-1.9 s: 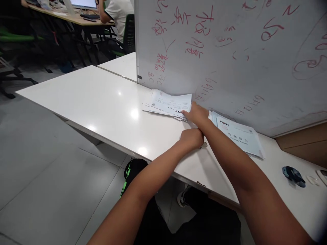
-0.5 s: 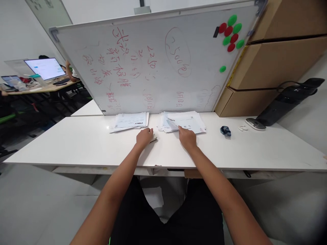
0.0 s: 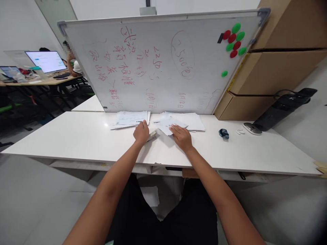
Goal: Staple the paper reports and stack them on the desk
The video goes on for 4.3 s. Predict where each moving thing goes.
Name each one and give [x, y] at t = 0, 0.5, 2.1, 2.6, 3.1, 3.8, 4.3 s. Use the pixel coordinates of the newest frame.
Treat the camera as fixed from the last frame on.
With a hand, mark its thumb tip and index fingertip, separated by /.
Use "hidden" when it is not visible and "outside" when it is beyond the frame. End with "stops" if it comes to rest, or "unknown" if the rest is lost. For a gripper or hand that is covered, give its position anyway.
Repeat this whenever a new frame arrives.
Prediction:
beige stapler: [152, 135] [138, 139] stops
PONY testing report with red-stamped form: [171, 125] [178, 122] [176, 124] [175, 124] [170, 128] [151, 119] [153, 116]
left hand: [146, 121]/[148, 127] [168, 122]/[167, 120] [160, 127]/[161, 129] [160, 127]/[159, 130] [162, 128]/[161, 127] [148, 122]/[147, 122] [146, 122]/[145, 122]
right hand: [175, 132]/[169, 128] [172, 135]/[168, 130] [194, 124]/[192, 127] [190, 125]/[190, 128] [180, 132]/[182, 126] [185, 131]/[181, 130] [205, 125]/[204, 123]

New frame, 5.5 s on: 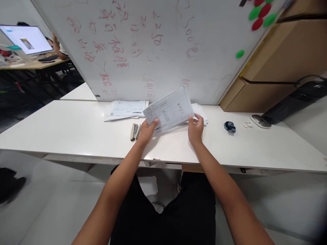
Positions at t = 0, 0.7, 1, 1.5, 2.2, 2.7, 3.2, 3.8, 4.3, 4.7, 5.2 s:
beige stapler: [135, 131] [135, 131] [137, 131] [139, 130] [143, 129] [143, 128] [144, 128] [145, 128] [155, 128] [160, 127] [159, 126]
PONY testing report with red-stamped form: [169, 111] [165, 136] [177, 123] [175, 133] [170, 134] stops
left hand: [158, 119]/[157, 116] [152, 142]/[154, 140] [139, 125]/[136, 120] [141, 133]/[140, 124] [142, 129]/[145, 125] [141, 129]/[144, 126] unknown
right hand: [191, 115]/[192, 113] [173, 140]/[174, 132] [185, 131]/[186, 129] [184, 136]/[182, 130] [180, 134]/[178, 132] stops

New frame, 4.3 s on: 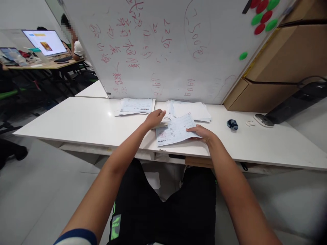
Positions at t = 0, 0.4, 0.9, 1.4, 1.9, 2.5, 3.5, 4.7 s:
beige stapler: [161, 123] [166, 123] [165, 122] [149, 128] [150, 128] [150, 129] [148, 128] [146, 126]
PONY testing report with red-stamped form: [177, 130] [176, 130] [177, 129] [178, 126] [180, 126] [139, 103] [138, 106] [138, 106]
left hand: [165, 112]/[164, 116] [168, 118]/[165, 120] [165, 119]/[166, 120] [148, 124]/[148, 124] [148, 124]/[149, 124] [149, 122]/[150, 122] [147, 120]/[149, 121] [178, 117]/[178, 113]
right hand: [185, 130]/[183, 128] [185, 130]/[183, 127] [186, 130]/[184, 128] [187, 127]/[185, 124] [188, 128]/[186, 124] [144, 105]/[148, 103] [186, 118]/[186, 116] [190, 120]/[187, 116]

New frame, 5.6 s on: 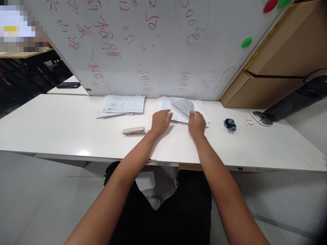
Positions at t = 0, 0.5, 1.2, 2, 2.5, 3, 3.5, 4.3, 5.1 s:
paper report with blank white back: [183, 110] [162, 138] [165, 169] [167, 172] [162, 174] [169, 157] [160, 128] [162, 139] [193, 124]
left hand: [171, 113]/[171, 112] [149, 131]/[162, 131] [143, 177]/[147, 173] [143, 179]/[155, 174] [147, 182]/[151, 179] [146, 167]/[150, 155] [145, 140]/[145, 131] [146, 147]/[146, 143] [138, 141]/[141, 150]
right hand: [192, 112]/[189, 116] [172, 154]/[163, 150] [174, 187]/[164, 176] [164, 191]/[157, 179] [190, 175]/[193, 164] [193, 157]/[199, 138] [178, 135]/[179, 127] [175, 138]/[174, 132] [197, 138]/[200, 132]

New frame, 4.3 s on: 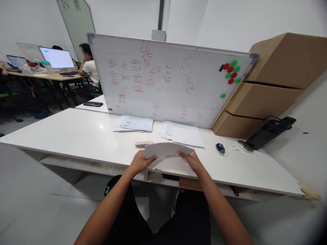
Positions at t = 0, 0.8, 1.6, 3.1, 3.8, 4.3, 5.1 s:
beige stapler: [144, 144] [144, 144] [148, 144] hidden [151, 143] [154, 145] [152, 146]
paper report with blank white back: [169, 150] [193, 142] [174, 154] [177, 154] [187, 166] [160, 119] [137, 123]
left hand: [157, 156]/[155, 153] [151, 150]/[152, 158] [153, 130]/[154, 133] unknown
right hand: [180, 150]/[179, 147] [196, 152]/[198, 149] [182, 157]/[182, 156] [184, 158]/[185, 156] [196, 171]/[197, 166] [162, 122]/[164, 121] [175, 143]/[178, 133]

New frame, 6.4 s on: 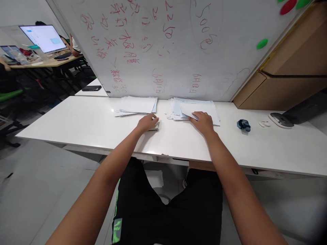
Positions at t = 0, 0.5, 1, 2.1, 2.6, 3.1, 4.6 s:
beige stapler: [154, 127] [155, 126] [154, 126] [145, 129] [145, 129] [145, 129] hidden
white and pale blue report sheets: [198, 111] [200, 113] [187, 138] [182, 158] [182, 152] [181, 153] [195, 139]
left hand: [158, 118]/[156, 119] [156, 117]/[154, 120] [154, 116]/[153, 121] [164, 166]/[167, 170] [168, 167]/[168, 175] [169, 168]/[167, 173] [180, 107]/[177, 108]
right hand: [189, 117]/[192, 114] [198, 112]/[198, 117] [183, 148]/[186, 150] [183, 179]/[176, 172] [190, 162]/[185, 151] [173, 178]/[175, 157] [193, 151]/[193, 142]

